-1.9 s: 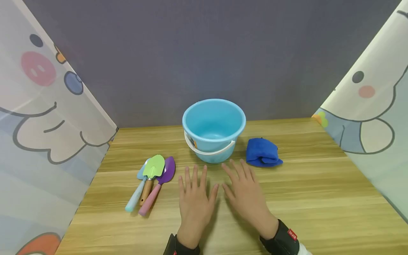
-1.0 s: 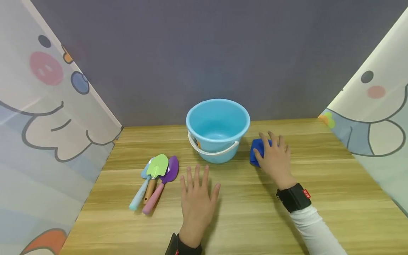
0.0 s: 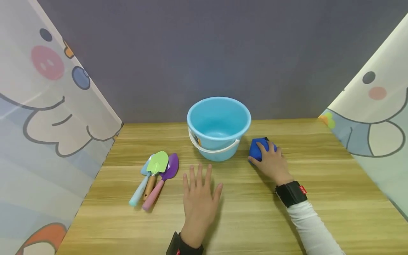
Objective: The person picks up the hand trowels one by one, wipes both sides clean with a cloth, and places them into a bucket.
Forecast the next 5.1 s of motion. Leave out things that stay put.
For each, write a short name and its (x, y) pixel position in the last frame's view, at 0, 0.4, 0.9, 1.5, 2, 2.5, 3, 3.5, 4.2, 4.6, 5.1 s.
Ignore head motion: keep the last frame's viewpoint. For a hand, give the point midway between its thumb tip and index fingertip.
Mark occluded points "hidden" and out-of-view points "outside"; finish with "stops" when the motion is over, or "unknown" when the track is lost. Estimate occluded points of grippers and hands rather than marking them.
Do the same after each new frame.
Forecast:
purple trowel with pink handle: (163, 178) (163, 178) (163, 178) (163, 178) (165, 180) (169, 179) (170, 174) (166, 159) (186, 145) (201, 140) (208, 140)
blue cloth: (263, 151) (263, 151) (263, 151) (263, 151) (263, 151) (263, 151) (263, 151) (263, 151) (264, 152) (266, 151) (278, 129)
left hand: (215, 177) (214, 177) (188, 176) (160, 185) (159, 185) (164, 182) (165, 184) (160, 170) (178, 154) (195, 150) (204, 150)
right hand: (256, 151) (256, 152) (256, 151) (256, 151) (256, 152) (256, 152) (256, 152) (256, 154) (258, 154) (265, 149) (276, 131)

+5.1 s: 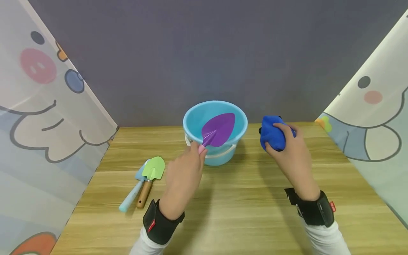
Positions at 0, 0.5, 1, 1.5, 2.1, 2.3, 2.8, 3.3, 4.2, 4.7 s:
blue cloth: (275, 133) (261, 129) (230, 129) (211, 135) (213, 136) (215, 136) (217, 136) (218, 136) (220, 133) (221, 133)
right hand: (274, 135) (264, 132) (229, 137) (206, 147) (202, 151) (203, 151) (203, 151) (204, 151) (208, 147) (207, 148)

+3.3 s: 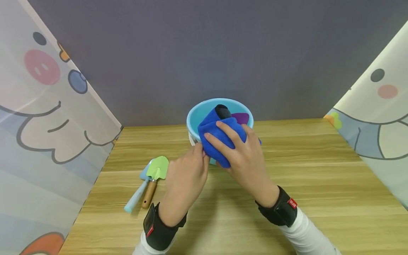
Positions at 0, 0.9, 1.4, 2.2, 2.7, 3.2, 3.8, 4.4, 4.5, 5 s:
blue cloth: (222, 136) (225, 134) (226, 133) (226, 134) (228, 132) (230, 130) (233, 128) (238, 126) (238, 125) (244, 122)
right hand: (209, 152) (213, 148) (212, 149) (213, 151) (216, 149) (219, 143) (221, 140) (227, 137) (228, 136) (234, 131)

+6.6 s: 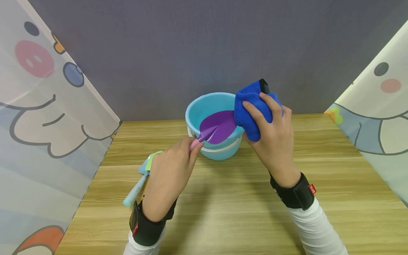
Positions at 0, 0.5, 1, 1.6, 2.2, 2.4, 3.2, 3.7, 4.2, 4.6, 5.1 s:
blue cloth: (256, 110) (261, 109) (269, 106) (268, 111) (226, 135) (220, 137) (221, 138) (222, 138) (223, 137) (224, 136) (227, 134)
left hand: (196, 151) (194, 148) (191, 144) (194, 141) (195, 143) (193, 142) (194, 144) (196, 144) (198, 144) stops
right hand: (246, 116) (251, 115) (260, 111) (258, 118) (217, 150) (209, 154) (206, 153) (207, 153) (208, 152) (209, 151) (213, 149)

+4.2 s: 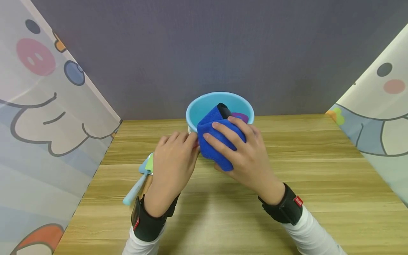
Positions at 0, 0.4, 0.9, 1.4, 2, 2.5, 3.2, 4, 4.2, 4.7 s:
blue cloth: (223, 137) (224, 136) (227, 134) (230, 131) (233, 129) (238, 125) (245, 122) (250, 118) (251, 118) (256, 116)
right hand: (207, 152) (209, 151) (212, 148) (217, 144) (219, 141) (226, 134) (234, 127) (241, 121) (243, 120) (247, 116)

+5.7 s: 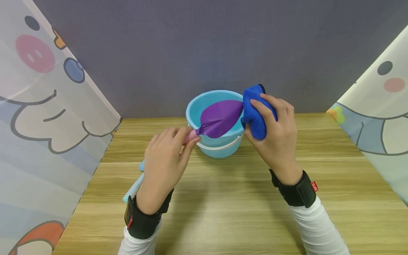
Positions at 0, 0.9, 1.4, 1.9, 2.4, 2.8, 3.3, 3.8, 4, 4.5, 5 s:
purple trowel with pink handle: (198, 132) (186, 124) (191, 125) (193, 129) (195, 131) (202, 134) (208, 137) stops
blue cloth: (259, 113) (260, 113) (261, 113) (263, 115) (238, 129) (231, 133) (229, 132) (230, 131) (230, 131) (231, 130) (233, 129)
left hand: (194, 136) (178, 131) (183, 133) (187, 133) (188, 135) (194, 140) (200, 141) stops
right hand: (253, 111) (254, 111) (255, 112) (256, 115) (228, 136) (218, 143) (215, 142) (216, 141) (216, 141) (217, 140) (219, 137)

